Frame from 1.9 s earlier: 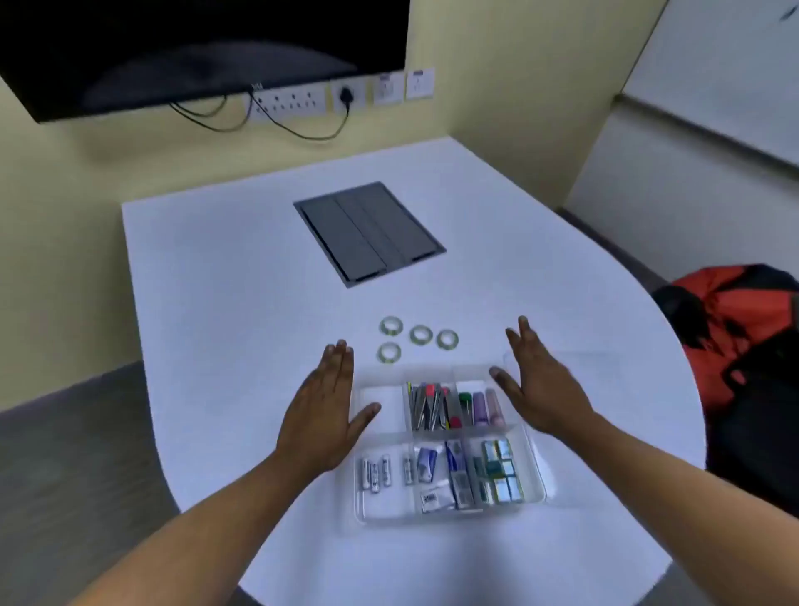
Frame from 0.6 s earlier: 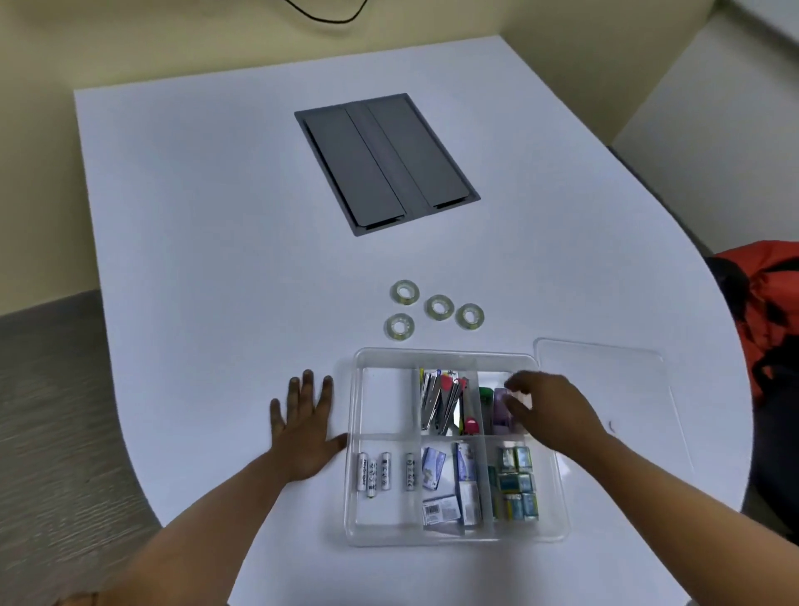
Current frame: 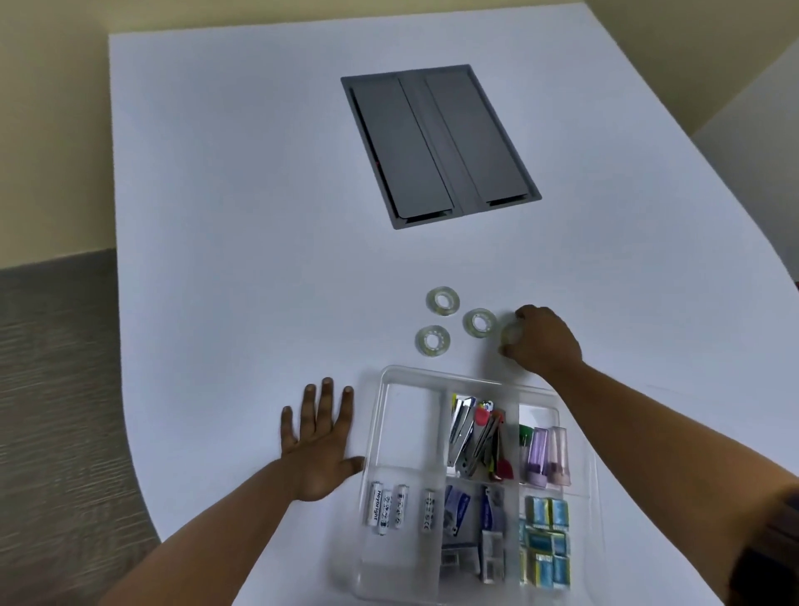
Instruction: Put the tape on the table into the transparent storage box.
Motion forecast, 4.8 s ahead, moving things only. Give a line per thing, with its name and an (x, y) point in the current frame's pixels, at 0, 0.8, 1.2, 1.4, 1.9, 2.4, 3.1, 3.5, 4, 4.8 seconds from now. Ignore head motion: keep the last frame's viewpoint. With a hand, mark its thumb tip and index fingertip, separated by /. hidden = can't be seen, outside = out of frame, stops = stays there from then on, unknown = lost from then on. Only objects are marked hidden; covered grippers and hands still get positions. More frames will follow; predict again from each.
clear tape roll: (512, 334) (417, 424) (414, 438) stops
clear tape roll: (479, 322) (479, 322) (479, 322) (479, 322) (480, 323) (441, 348) (411, 424) (407, 418) stops
clear tape roll: (432, 340) (432, 340) (432, 340) (432, 340) (432, 340) (432, 340) (432, 340) (432, 340) (436, 339) (434, 323)
left hand: (362, 457)/(344, 390) (363, 460)/(346, 390) (362, 460)/(346, 389) (363, 458)/(346, 389) (365, 454)/(346, 397) (365, 459)/(345, 401) (365, 459)/(346, 402) (355, 416)/(345, 390) (448, 348)/(433, 313) (451, 341)/(436, 309)
right hand: (501, 351)/(517, 318) (429, 443)/(422, 432) (428, 447)/(424, 440) (418, 401)/(418, 388) (476, 339)/(484, 297) (435, 370)/(441, 329) (406, 445)/(405, 427) (484, 406)/(495, 375) (463, 427)/(489, 368) (464, 427)/(488, 370)

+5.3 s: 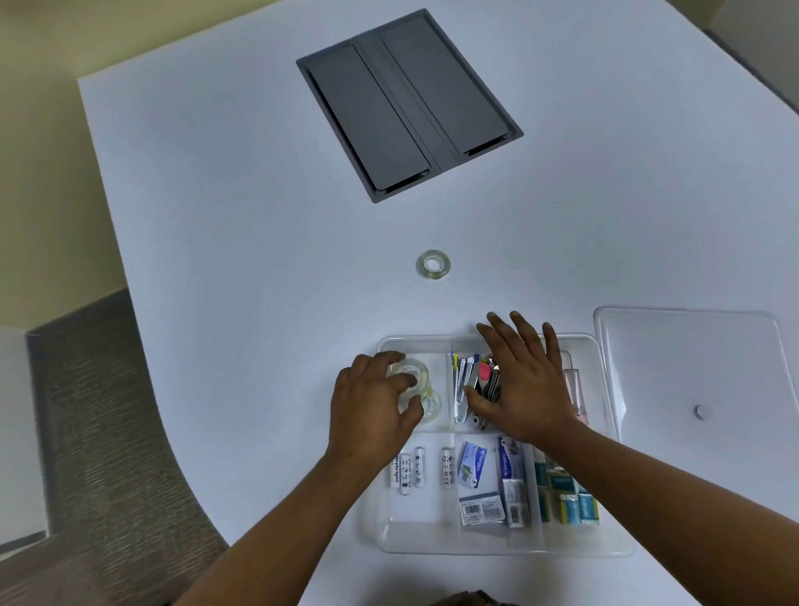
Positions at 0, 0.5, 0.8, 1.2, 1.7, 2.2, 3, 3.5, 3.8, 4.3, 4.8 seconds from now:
clear tape roll: (409, 376) (433, 385) (434, 380) (434, 380) (434, 380) (434, 380) (434, 380) (430, 377) (421, 375) (407, 374) (412, 373)
clear tape roll: (433, 264) (433, 264) (433, 264) (436, 264) (429, 259) (416, 354) (402, 412) stops
left hand: (418, 400)/(414, 384) (446, 392)/(437, 373) (433, 316)/(421, 291) (444, 306)/(437, 282) (426, 280)/(430, 278) (430, 380)/(425, 337) (362, 366)/(351, 360) (359, 420)/(331, 374) (363, 424)/(330, 375) stops
right hand: (467, 384)/(482, 323) (468, 380)/(483, 324) (469, 379)/(482, 325) (469, 375)/(482, 323) (469, 376)/(482, 324) (471, 374)/(483, 324) (472, 372)/(483, 326) (437, 401)/(436, 386) (443, 393)/(429, 384) (434, 389)/(414, 385) (429, 386)/(431, 390)

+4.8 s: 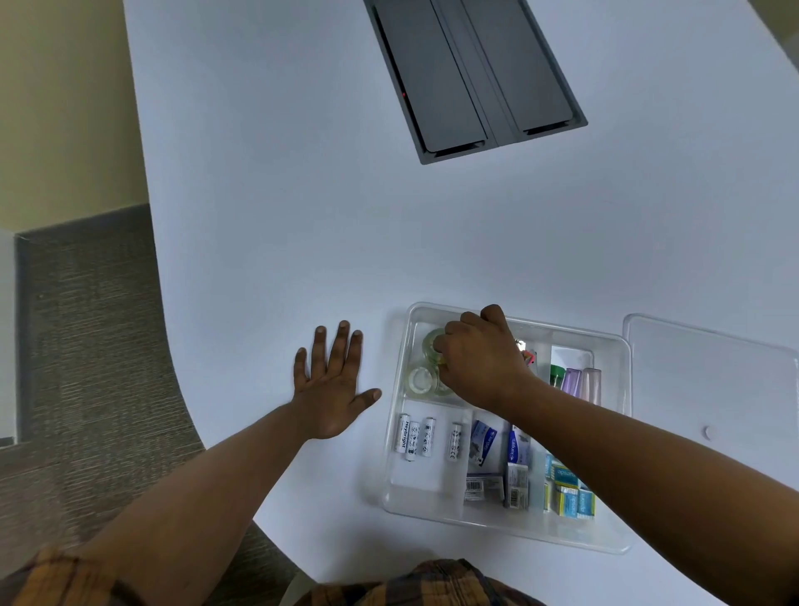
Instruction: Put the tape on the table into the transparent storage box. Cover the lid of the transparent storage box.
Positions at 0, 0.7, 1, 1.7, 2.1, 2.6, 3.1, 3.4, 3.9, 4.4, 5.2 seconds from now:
clear tape roll: (421, 380) (421, 380) (422, 379) (445, 370) (441, 380) (444, 382) (451, 381) stops
transparent storage box lid: (709, 432) (709, 432) (709, 432) (709, 432) (709, 432) (709, 432) (709, 432) (709, 432) (708, 434) outside (555, 362)
left hand: (377, 388)/(354, 333) (377, 387)/(352, 332) (378, 387)/(353, 331) (377, 387)/(352, 332) (377, 388)/(352, 331) (376, 387)/(350, 332) (387, 369)/(352, 327) (528, 455)/(513, 378) (656, 557)/(668, 492) (699, 478)/(706, 391) (397, 348)/(421, 368)
right hand: (453, 359)/(454, 364) (471, 366)/(455, 356) (428, 372)/(450, 375) (448, 366)/(469, 373) (446, 376)/(461, 377) (447, 383)/(456, 361) (589, 471)/(603, 430) (642, 549)/(655, 515) (657, 560)/(645, 557) outside outside

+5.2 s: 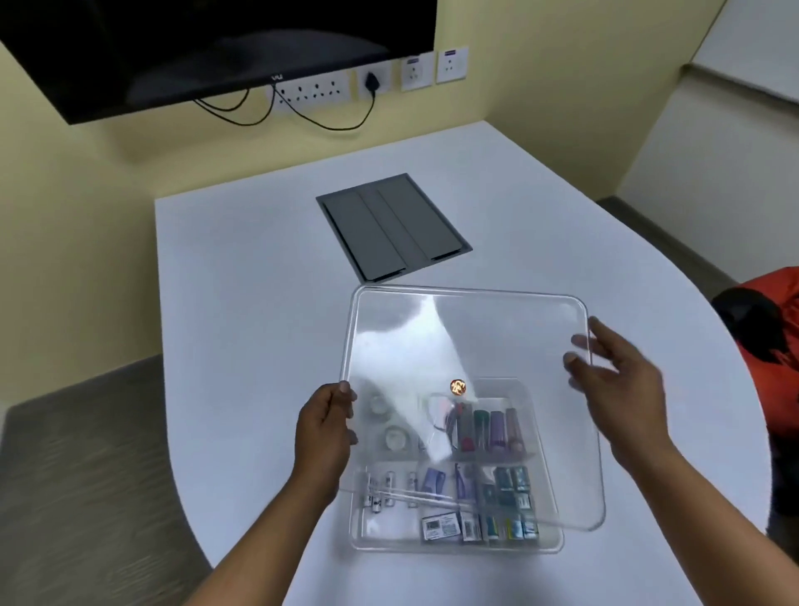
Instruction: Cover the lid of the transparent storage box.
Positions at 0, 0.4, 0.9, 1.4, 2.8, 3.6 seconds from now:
transparent storage box lid: (464, 397) (449, 416) (450, 450) (446, 435) (448, 426) (447, 422)
left hand: (339, 387)/(356, 398) (350, 425)/(342, 415) (362, 468)/(353, 444) (363, 448)/(357, 426) (378, 448)/(377, 359) (382, 443)/(374, 346)
right hand: (570, 355)/(588, 321) (552, 455)/(555, 418) (549, 489)/(549, 458) (543, 473)/(539, 441) (514, 443)/(521, 359) (509, 445)/(516, 355)

